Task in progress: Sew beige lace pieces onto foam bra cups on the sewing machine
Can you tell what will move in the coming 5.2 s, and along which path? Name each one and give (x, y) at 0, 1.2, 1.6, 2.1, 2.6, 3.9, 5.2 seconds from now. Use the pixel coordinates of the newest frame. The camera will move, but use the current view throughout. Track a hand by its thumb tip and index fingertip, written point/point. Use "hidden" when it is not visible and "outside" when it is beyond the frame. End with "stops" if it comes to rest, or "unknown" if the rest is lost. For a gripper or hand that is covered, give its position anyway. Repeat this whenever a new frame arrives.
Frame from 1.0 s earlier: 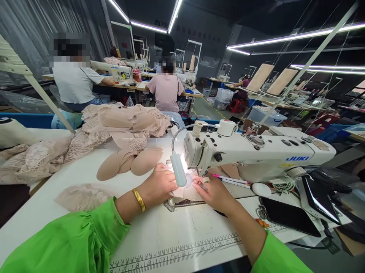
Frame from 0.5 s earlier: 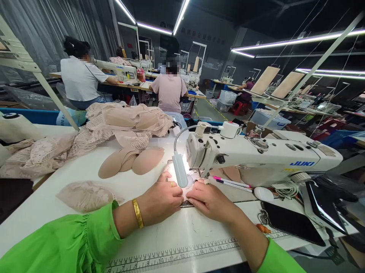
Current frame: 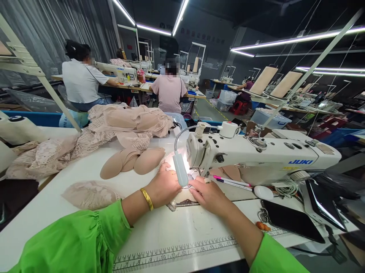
beige lace piece: (90, 195) (136, 229) (142, 252) (152, 237) (147, 252) (148, 250) (151, 183)
beige foam bra cup: hidden hidden hidden hidden hidden (140, 222) (170, 193)
beige bra cup with lace: (179, 177) (167, 162) stops
left hand: (180, 182)/(179, 187) (134, 222)/(130, 221) (150, 221)/(154, 211) (143, 221)/(143, 228) (141, 236)/(131, 239) (149, 205)/(146, 208) (174, 195)/(170, 202)
right hand: (193, 189)/(188, 188) (153, 221)/(153, 206) (158, 215)/(160, 217) (170, 220)/(172, 215) (165, 217)/(170, 221) (173, 199)/(168, 202) (191, 194)/(182, 199)

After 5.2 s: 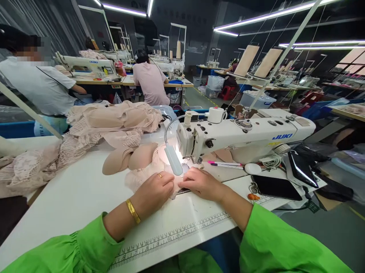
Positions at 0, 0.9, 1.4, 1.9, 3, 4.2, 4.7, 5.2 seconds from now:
beige lace piece: (147, 179) (149, 177) (151, 173) (150, 171) (168, 218) (170, 224) (168, 210) (181, 219)
beige foam bra cup: (168, 185) (169, 180) (168, 174) (167, 171) (169, 217) (175, 224) (172, 211) (184, 197)
left hand: (171, 186)/(169, 193) (174, 187)/(179, 188) (176, 176)/(178, 179) (176, 174)/(177, 176) (150, 203)/(157, 201) (161, 207)/(168, 198) (162, 207)/(169, 193) (167, 202)/(172, 210)
right hand: (188, 182)/(180, 188) (192, 183)/(185, 187) (192, 177)/(182, 178) (191, 176)/(184, 179) (177, 224)/(180, 193) (184, 219)/(185, 192) (184, 232)/(188, 187) (188, 177)/(184, 186)

